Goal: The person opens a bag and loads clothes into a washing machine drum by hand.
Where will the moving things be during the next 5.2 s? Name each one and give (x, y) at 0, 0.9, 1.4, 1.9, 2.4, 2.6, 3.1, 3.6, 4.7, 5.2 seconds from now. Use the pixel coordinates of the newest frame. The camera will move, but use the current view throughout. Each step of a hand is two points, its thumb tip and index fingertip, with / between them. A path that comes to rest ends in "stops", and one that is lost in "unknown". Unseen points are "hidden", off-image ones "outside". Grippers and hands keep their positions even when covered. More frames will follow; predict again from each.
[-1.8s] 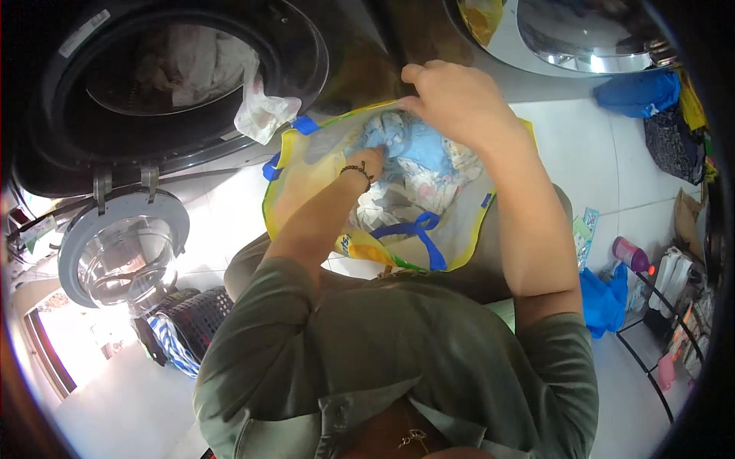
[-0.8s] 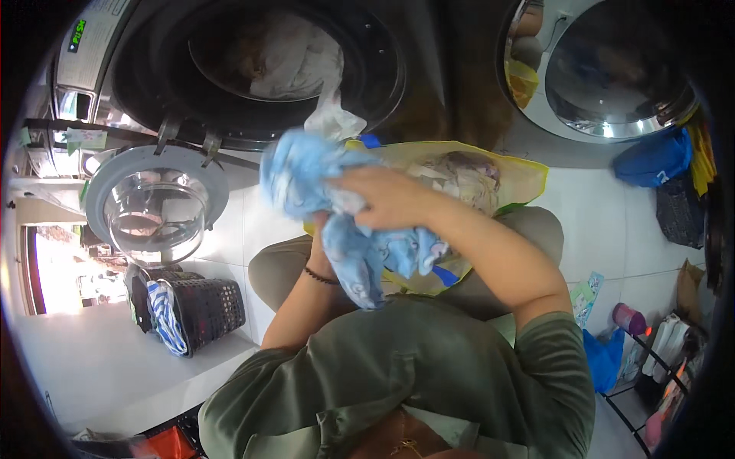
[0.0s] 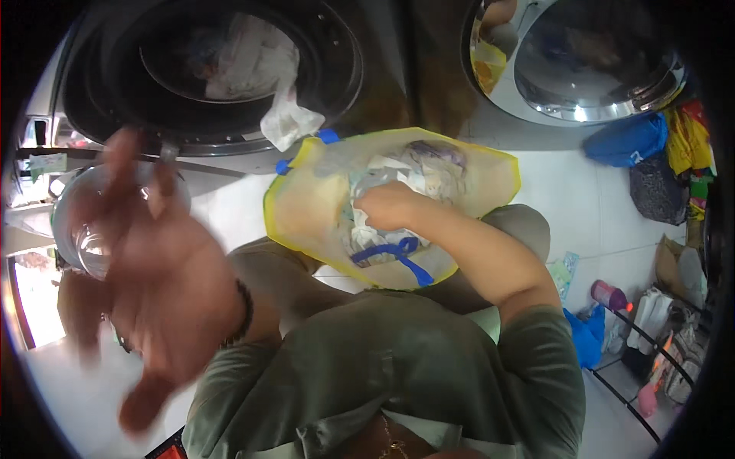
gray and white garment: (377, 181) (377, 181) (377, 181) (379, 190) (356, 196) (295, 219) (247, 165) (209, 92) hidden hidden
white garment with blue trim: hidden hidden hidden hidden hidden hidden hidden (347, 221) (299, 149) (307, 202)
left hand: (143, 436)/(81, 357) outside/(137, 419) (153, 431)/(97, 365) (221, 297)/(191, 243) (162, 324)/(97, 253) (109, 295)/(41, 231) (286, 149)/(275, 119) (201, 166)/(188, 166) (322, 175)/(296, 113) (227, 139)/(236, 134)
right hand: (373, 222)/(366, 210) (435, 189)/(435, 186) (427, 192)/(430, 181) (396, 191)/(406, 168) (357, 151)/(362, 143) (289, 147)/(296, 147) (300, 171)/(340, 53) (233, 34)/(226, 38) (321, 65)/(321, 69) (280, 169)/(284, 166)

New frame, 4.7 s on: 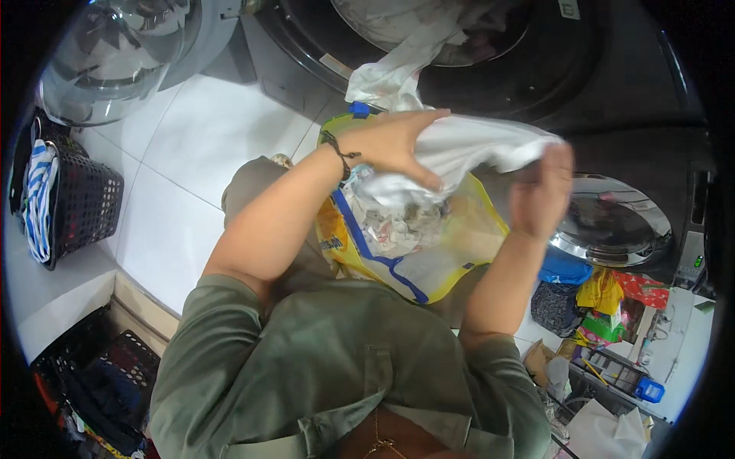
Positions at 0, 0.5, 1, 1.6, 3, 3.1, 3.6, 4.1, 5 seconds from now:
long white cloth: (387, 80) (387, 80) (387, 80) (387, 80) (387, 80) (387, 80) (454, 1) hidden hidden
white garment with blue trim: (459, 149) (370, 171) hidden hidden hidden hidden hidden hidden hidden
cream printed garment: (404, 227) (404, 227) (404, 227) (414, 171) outside outside hidden hidden hidden
left hand: (437, 173)/(446, 108) (361, 55)/(353, 55) (345, 38)/(345, 37) (383, 59)/(382, 53) (273, 39)/(291, 38) (289, 38)/(303, 37) (314, 35)/(323, 31) (325, 39)/(334, 36) (273, 38)/(287, 35)
right hand: (550, 147)/(546, 146) (376, 126)/(367, 122) (385, 180)/(382, 178) (428, 183)/(433, 178) (497, 1)/outside (434, 37)/(439, 21) (487, 3)/(484, 0) (376, 205)/(390, 183) (363, 161)/(356, 162)

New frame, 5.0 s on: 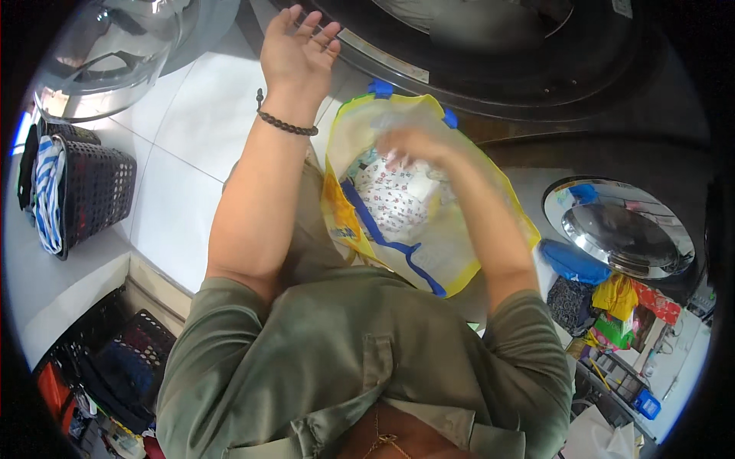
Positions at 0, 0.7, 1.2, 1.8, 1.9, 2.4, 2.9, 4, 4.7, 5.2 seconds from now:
white garment with pink flowers: (396, 189) (449, 149) (489, 83) (451, 88) (504, 50) (388, 67) hidden hidden hidden hidden
white garment with small floral print: hidden hidden hidden hidden hidden (363, 198) (363, 198) (505, 92) (406, 14) hidden
left hand: (280, 14)/(296, 10) (367, 9)/(370, 5) (459, 92)/(457, 63) (421, 97)/outside (461, 121)/(441, 31) (372, 48)/(386, 41) (329, 18)/(325, 14) (472, 110)/(459, 35) (368, 12)/outside (377, 8)/outside
right hand: (385, 145)/(377, 145) (492, 133)/(492, 126) (545, 62)/(580, 27) (503, 48)/outside unknown

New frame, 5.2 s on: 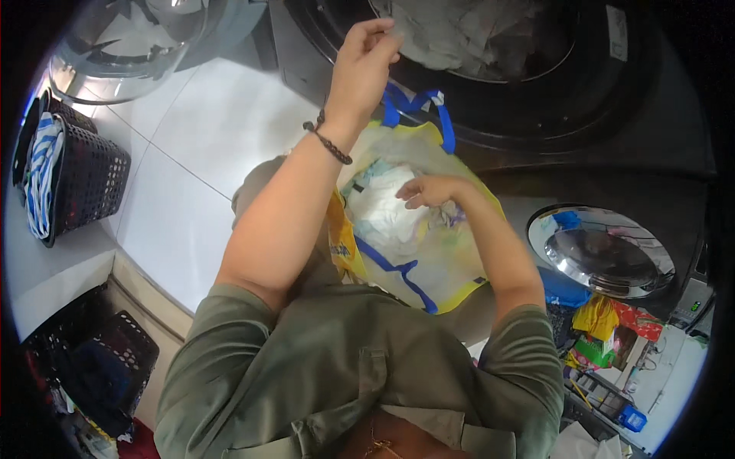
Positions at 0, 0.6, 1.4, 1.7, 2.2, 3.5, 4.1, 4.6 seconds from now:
plain white cloth: (385, 207) (395, 205) (413, 187) (496, 165) hidden hidden hidden hidden
pale gray cloth: hidden hidden hidden hidden hidden (411, 189) (410, 194) (464, 67)
left hand: (398, 39)/(394, 27) (441, 73)/(437, 58) (458, 116)/(450, 84) (454, 156)/(450, 129) (388, 29)/(366, 14) (400, 23)/outside (430, 64)/(415, 28) (393, 24)/outside
right hand: (409, 208)/(400, 197) (396, 230)/(397, 235) (407, 195)/(414, 183) (495, 143)/(518, 122) (526, 26)/(518, 15) (423, 128)/(411, 118) (387, 217)/(396, 218) (554, 33)/(545, 13)

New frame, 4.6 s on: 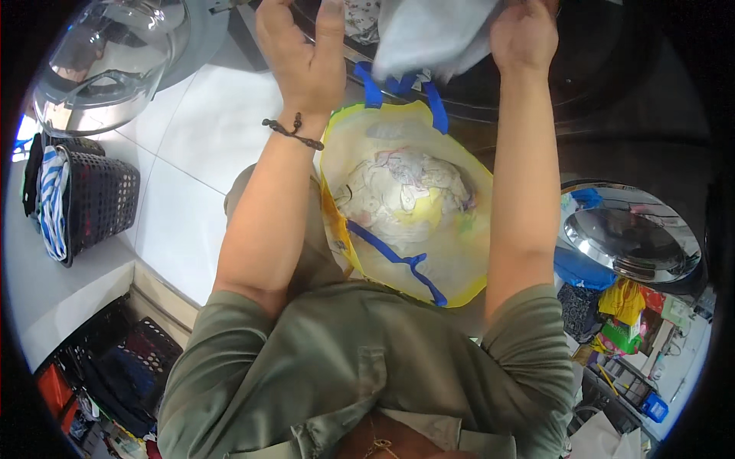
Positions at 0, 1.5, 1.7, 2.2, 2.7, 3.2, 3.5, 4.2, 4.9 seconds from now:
white garment with pink patches: hidden hidden hidden hidden (415, 184) (426, 179) (491, 116) (409, 30) (303, 24)
left hand: (334, 4)/outside (312, 15)/outside (332, 17)/outside (352, 14)/outside outside (420, 77)/(406, 32) (441, 134)/(444, 87) (371, 38)/(335, 3) (306, 21)/outside
right hand: outside (449, 56)/(442, 36) (396, 183)/(393, 166) (422, 203)/(422, 196) (385, 151)/(376, 149) (433, 163)/(430, 167) (583, 112)/(590, 83) (469, 36)/outside (378, 38)/(329, 32)

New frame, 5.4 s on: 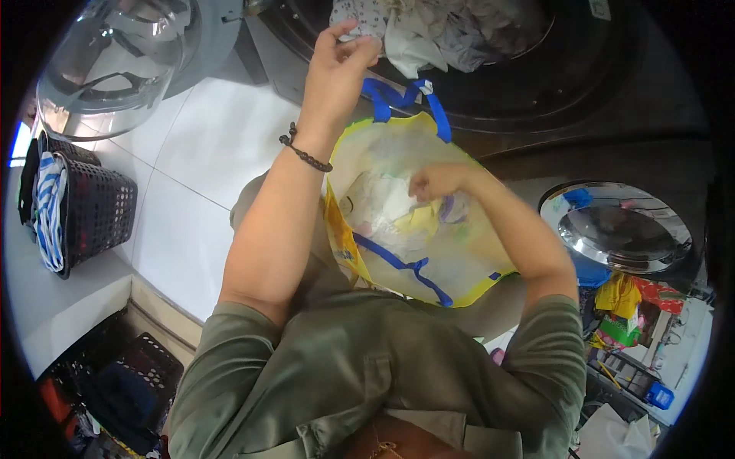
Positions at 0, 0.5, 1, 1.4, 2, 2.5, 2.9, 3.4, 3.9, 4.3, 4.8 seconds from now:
white shirt: (381, 201) (375, 205) (427, 168) (455, 97) (390, 20) (429, 49) stops
small pale yellow cloth: (418, 218) (418, 218) (418, 218) (418, 218) (418, 218) (375, 192) (387, 177) (420, 169) (423, 167) (410, 169) (435, 137)
small purple-trimmed cloth: (452, 208) (452, 208) (452, 208) (452, 208) (452, 208) (452, 208) (452, 208) (445, 205) (437, 201) (433, 185) (421, 140)
left hand: (376, 44)/(354, 25) (402, 57)/(386, 37) (441, 149)/(438, 86) (410, 78)/(422, 69) (269, 26)/(301, 11) (331, 24)/(331, 17) (434, 172)/(442, 133) (410, 158)/(403, 140) (398, 167)/(397, 142) (398, 171)/(404, 149) (402, 107)/(393, 104)
right hand: (422, 200)/(415, 196) (393, 199)/(395, 205) (466, 138)/(461, 137) (562, 98)/(570, 94) outside (376, 198)/(378, 190) (415, 179)/(395, 174) (449, 209)/(447, 210) (437, 205)/(439, 201) (410, 160)/(404, 151) (418, 224)/(421, 221)

